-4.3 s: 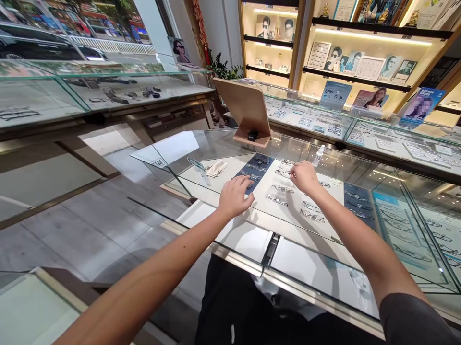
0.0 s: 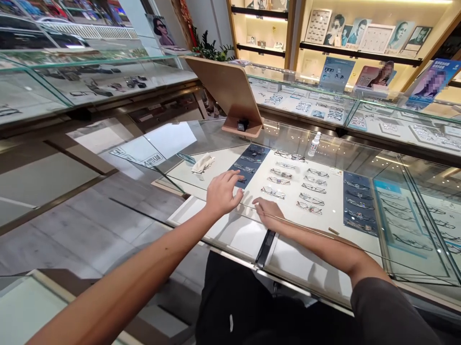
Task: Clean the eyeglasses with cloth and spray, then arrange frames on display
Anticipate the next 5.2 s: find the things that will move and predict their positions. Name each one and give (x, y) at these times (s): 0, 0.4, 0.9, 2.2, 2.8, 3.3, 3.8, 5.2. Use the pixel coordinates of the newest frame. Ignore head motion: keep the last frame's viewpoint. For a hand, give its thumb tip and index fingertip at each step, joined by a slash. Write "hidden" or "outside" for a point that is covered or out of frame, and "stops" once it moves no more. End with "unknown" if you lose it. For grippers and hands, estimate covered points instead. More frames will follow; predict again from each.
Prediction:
cream cleaning cloth: (203, 164) (203, 164) (203, 164) (203, 164) (203, 164) (203, 164) (203, 164) (219, 242)
dark-rimmed eyeglasses: (290, 156) (290, 156) (288, 155) (288, 170) (286, 161) stops
glass display case door: (256, 257) (256, 257) (256, 257) (256, 257) (256, 257) (256, 257) (256, 257) (272, 219)
left hand: (240, 188)/(243, 179) (243, 186)/(244, 177) (245, 185)/(248, 175) (240, 191)/(243, 180) (232, 198)/(239, 187) (231, 199)/(238, 188) (240, 196)/(245, 185) (217, 227)/(211, 232)
right hand: (258, 204)/(251, 204) (262, 208)/(260, 208) (286, 157)/(289, 159) (278, 182)/(286, 173) (281, 164)/(283, 163) (284, 164)/(283, 167) (272, 164)/(271, 169) (309, 228)/(320, 204)

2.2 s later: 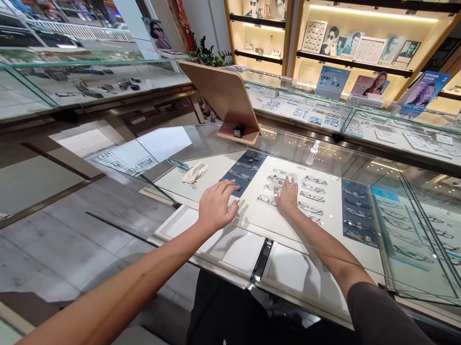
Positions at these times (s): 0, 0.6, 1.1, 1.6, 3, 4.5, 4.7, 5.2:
cream cleaning cloth: (194, 172) (194, 172) (194, 172) (194, 172) (211, 259) (174, 313) outside hidden
small white spray bottle: (313, 152) (313, 152) (313, 152) (313, 152) (313, 152) hidden (318, 172) (326, 188)
dark-rimmed eyeglasses: (285, 177) (283, 168) stops
glass display case door: (254, 273) (254, 273) (254, 273) (254, 273) (268, 230) (273, 202) stops
left hand: (235, 200)/(239, 189) (227, 209)/(234, 196) (226, 209)/(233, 198) (235, 206)/(241, 194) (209, 241)/(202, 247) (171, 314)/(173, 301) unknown
right hand: (275, 190)/(283, 180) (278, 171)/(280, 169) (281, 171)/(280, 174) (269, 170)/(268, 176) (308, 239)/(319, 214) unknown

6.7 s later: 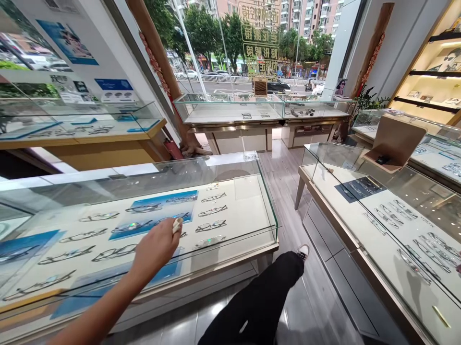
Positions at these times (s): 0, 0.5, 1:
cream cleaning cloth: (177, 225) (189, 216) (192, 211)
left hand: (180, 223)/(177, 231) (187, 218)/(189, 219) (192, 216)/(193, 213)

